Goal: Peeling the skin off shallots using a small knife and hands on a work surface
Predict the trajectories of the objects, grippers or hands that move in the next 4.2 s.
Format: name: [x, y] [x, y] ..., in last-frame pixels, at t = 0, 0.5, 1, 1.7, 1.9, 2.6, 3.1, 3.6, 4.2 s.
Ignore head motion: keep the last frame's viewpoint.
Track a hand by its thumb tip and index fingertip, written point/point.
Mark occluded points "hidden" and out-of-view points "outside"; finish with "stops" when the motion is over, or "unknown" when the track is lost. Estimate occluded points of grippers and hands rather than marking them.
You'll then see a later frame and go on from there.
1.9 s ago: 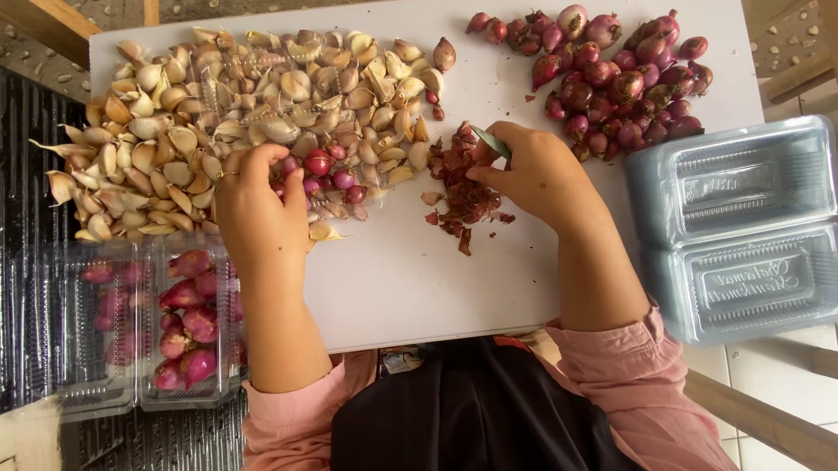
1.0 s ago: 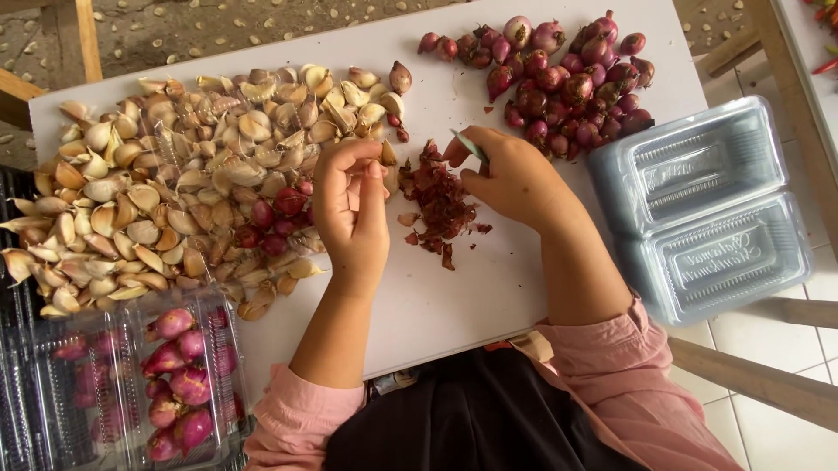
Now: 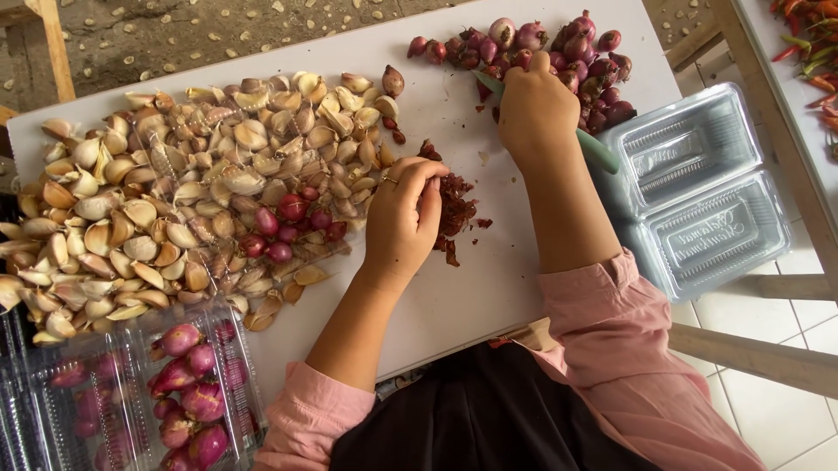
small green-handled knife: [550, 120] [509, 150] [495, 160] [481, 189] [467, 166] [468, 171] [471, 165] [457, 178] [453, 175]
dark red shallot: [474, 137] [442, 162] [420, 160] [408, 152] [404, 150] [404, 155] [406, 153] [416, 148] [414, 149]
left hand: [430, 181]/[444, 171] [456, 184]/[426, 131] [441, 174]/[415, 135] [417, 168]/[396, 134] [405, 168]/[390, 135] [395, 170]/[391, 133] [396, 173]/[394, 131] [407, 169]/[397, 127] [405, 171]/[396, 127]
right hand: [522, 113]/[519, 98] [461, 180]/[444, 123] [449, 168]/[438, 112] [456, 173]/[425, 144] [462, 173]/[434, 144] [470, 181]/[437, 142] [466, 180]/[468, 162] [466, 184]/[431, 127] [464, 182]/[427, 130]

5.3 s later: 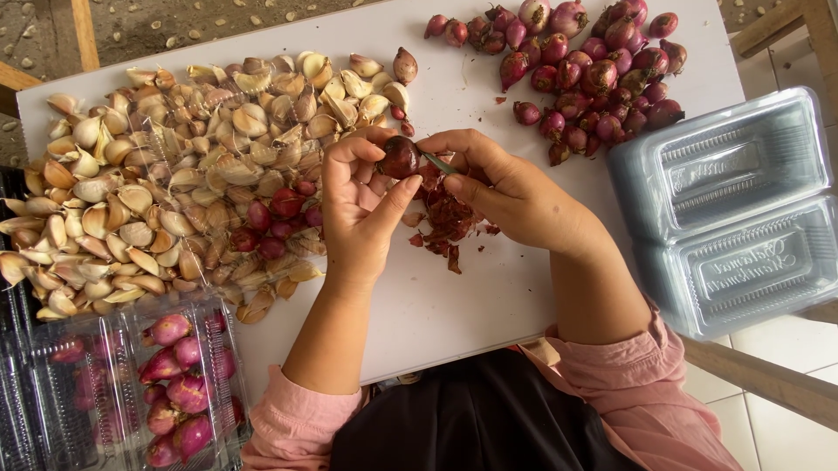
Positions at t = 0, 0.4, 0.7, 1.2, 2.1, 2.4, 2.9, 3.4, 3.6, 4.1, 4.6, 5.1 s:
small green-handled knife: [448, 170] [451, 171] [451, 168] [475, 198] [452, 188] [478, 202] [481, 207] [495, 206] [487, 219] [455, 186] [447, 166] [447, 173]
left hand: [413, 183]/[379, 159] [406, 182]/[373, 153] [412, 183]/[382, 157] [398, 176]/[383, 134] [412, 174]/[392, 141] [413, 172]/[395, 143] [423, 174]/[402, 157] [405, 170]/[386, 168] [409, 176]/[395, 171] [402, 167]/[405, 150] [406, 169]/[405, 158] [409, 169]/[409, 159]
right hand: [450, 182]/[423, 147] [456, 183]/[428, 144] [453, 179]/[425, 148] [457, 177]/[426, 148] [454, 190]/[421, 151] [458, 181]/[424, 154] [457, 183]/[425, 154] [463, 172]/[433, 139] [459, 197]/[423, 138] [451, 184]/[423, 153] [454, 174]/[429, 148] [450, 179]/[425, 154]

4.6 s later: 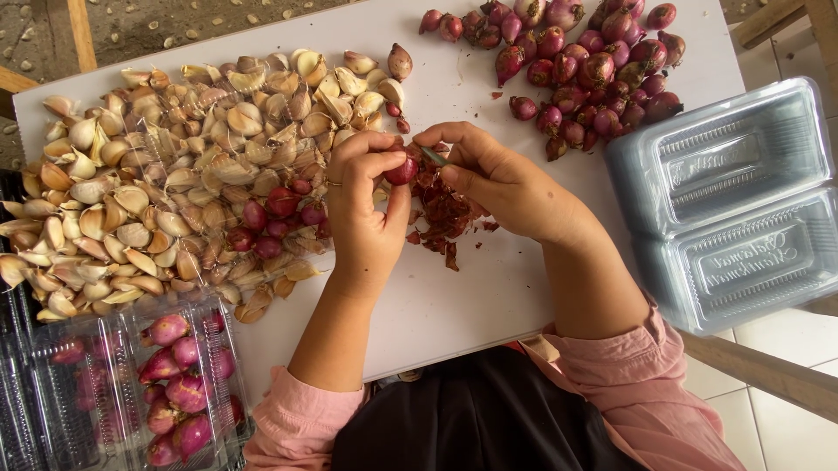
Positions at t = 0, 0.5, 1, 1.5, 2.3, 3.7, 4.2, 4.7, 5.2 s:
small green-handled knife: [443, 164] [442, 170] [443, 170] [491, 206] [452, 156] [439, 186] [454, 199] [456, 184] [460, 191]
left hand: [400, 167]/[398, 156] [404, 167]/[402, 156] [413, 174]/[397, 137] [416, 176]/[398, 127] [411, 175]/[394, 133] [425, 186]/[395, 158] [412, 184]/[393, 147] [410, 178]/[409, 137] [411, 175]/[413, 135]
right hand: [449, 171]/[424, 145] [445, 177]/[419, 152] [448, 177]/[422, 155] [460, 176]/[432, 123] [457, 166]/[432, 132] [444, 192]/[420, 170] [451, 205]/[415, 140] [459, 188]/[426, 148] [452, 191]/[421, 147]

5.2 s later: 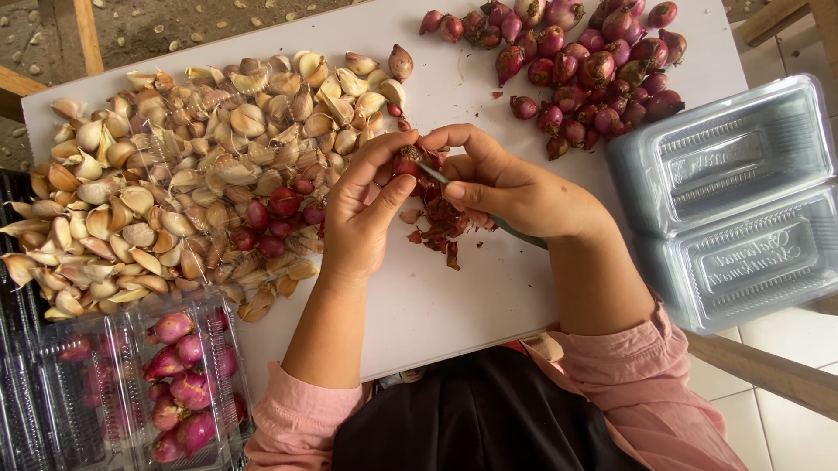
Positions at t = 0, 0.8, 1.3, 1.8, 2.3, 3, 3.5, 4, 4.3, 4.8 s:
small green-handled knife: [458, 188] [461, 192] [478, 198] [476, 198] [469, 199] [464, 191] [454, 183] [465, 193] [467, 190] [456, 181]
dark red shallot: [409, 162] [413, 163] [414, 165] [411, 162] [398, 149] [416, 154] [414, 162] [416, 162] [413, 167] [410, 167]
left hand: [410, 173]/[412, 133] [411, 170]/[415, 131] [401, 168]/[410, 128] [392, 160]/[397, 128] [403, 168]/[389, 126] [418, 176]/[406, 131] [425, 180]/[403, 147] [416, 179]/[403, 146] [414, 181]/[404, 152] [405, 177]/[408, 142]
right hand: [451, 189]/[420, 146] [454, 188]/[424, 146] [454, 177]/[425, 148] [454, 176]/[423, 148] [452, 189]/[419, 147] [450, 186]/[418, 124] [445, 182]/[414, 149] [449, 188]/[418, 141] [451, 178]/[421, 148] [449, 181]/[422, 148]

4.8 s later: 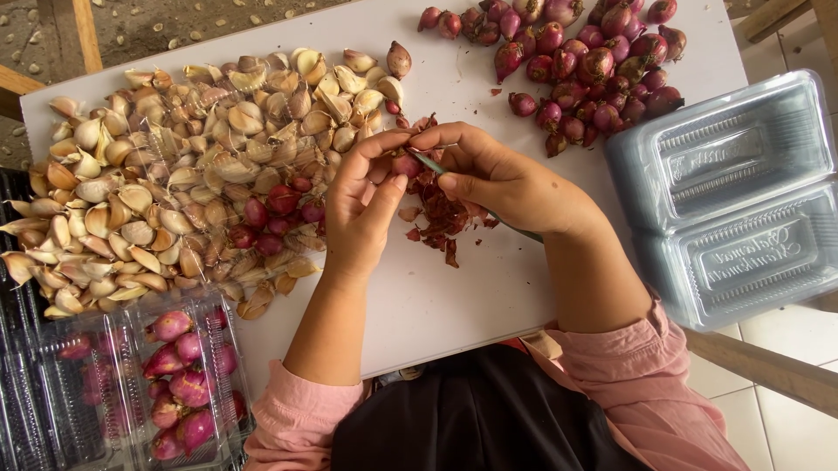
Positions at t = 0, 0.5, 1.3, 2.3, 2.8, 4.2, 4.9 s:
small green-handled knife: [453, 178] [453, 192] [444, 176] [450, 165] [458, 164] [518, 170] [507, 170]
dark red shallot: [407, 164] [400, 162] [399, 171] [414, 171] [413, 164] [406, 156] [224, 190]
left hand: [402, 174]/[405, 139] [378, 163]/[398, 126] [381, 168]/[401, 141] [404, 166]/[411, 138] [419, 171]/[409, 144] [399, 164]/[395, 143] [223, 191]/[201, 181]
right hand: [446, 178]/[419, 145] [441, 190]/[405, 134] [430, 188]/[395, 142] [445, 176]/[416, 151] [443, 172]/[421, 145] [460, 168]/[448, 144] [452, 171]/[440, 143]

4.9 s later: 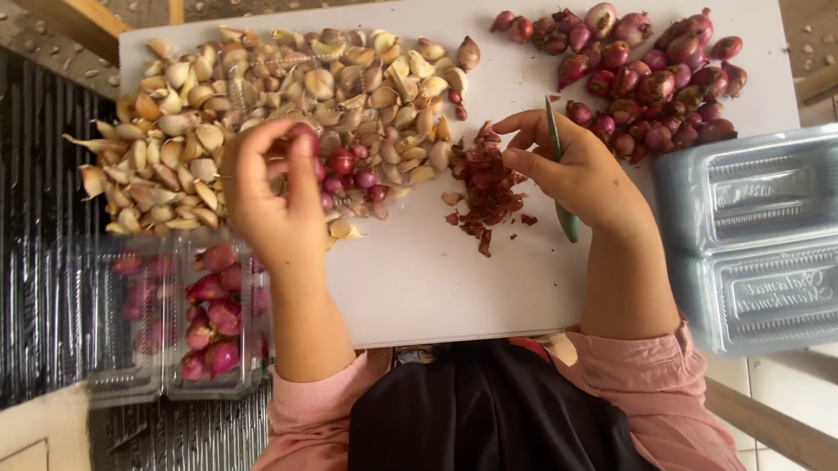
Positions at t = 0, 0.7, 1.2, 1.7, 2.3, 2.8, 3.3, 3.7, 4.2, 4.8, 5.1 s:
small green-handled knife: [560, 167] [575, 166] [538, 58] [483, 26] [551, 184] [527, 196] [522, 176] [536, 181] [539, 180] [535, 177] [531, 176]
dark red shallot: [302, 139] [285, 166] stops
pale pinkish-brown shallot: [467, 54] [467, 54] [467, 54] [469, 58] [464, 119] [446, 113] [451, 120] [437, 111] [443, 106] [464, 122] [463, 120]
left hand: [304, 138]/[289, 124] [304, 142]/[291, 136] [485, 138]/[489, 134] [476, 151]/[483, 132] [467, 137]/[457, 99] [431, 124]/[437, 88] [445, 131]/[447, 104] [428, 127]/[426, 96] [429, 124]/[439, 90] [454, 139]/[451, 113] [454, 136]/[447, 111]
right hand: [507, 161]/[501, 133] [524, 151]/[518, 126] [519, 82]/[516, 66] [471, 60]/[492, 65] [514, 121]/[495, 88] [491, 159]/[460, 102] [496, 143]/[473, 117] [506, 141]/[477, 113] [515, 157]/[485, 111] [510, 147]/[482, 110] [508, 154]/[479, 114]

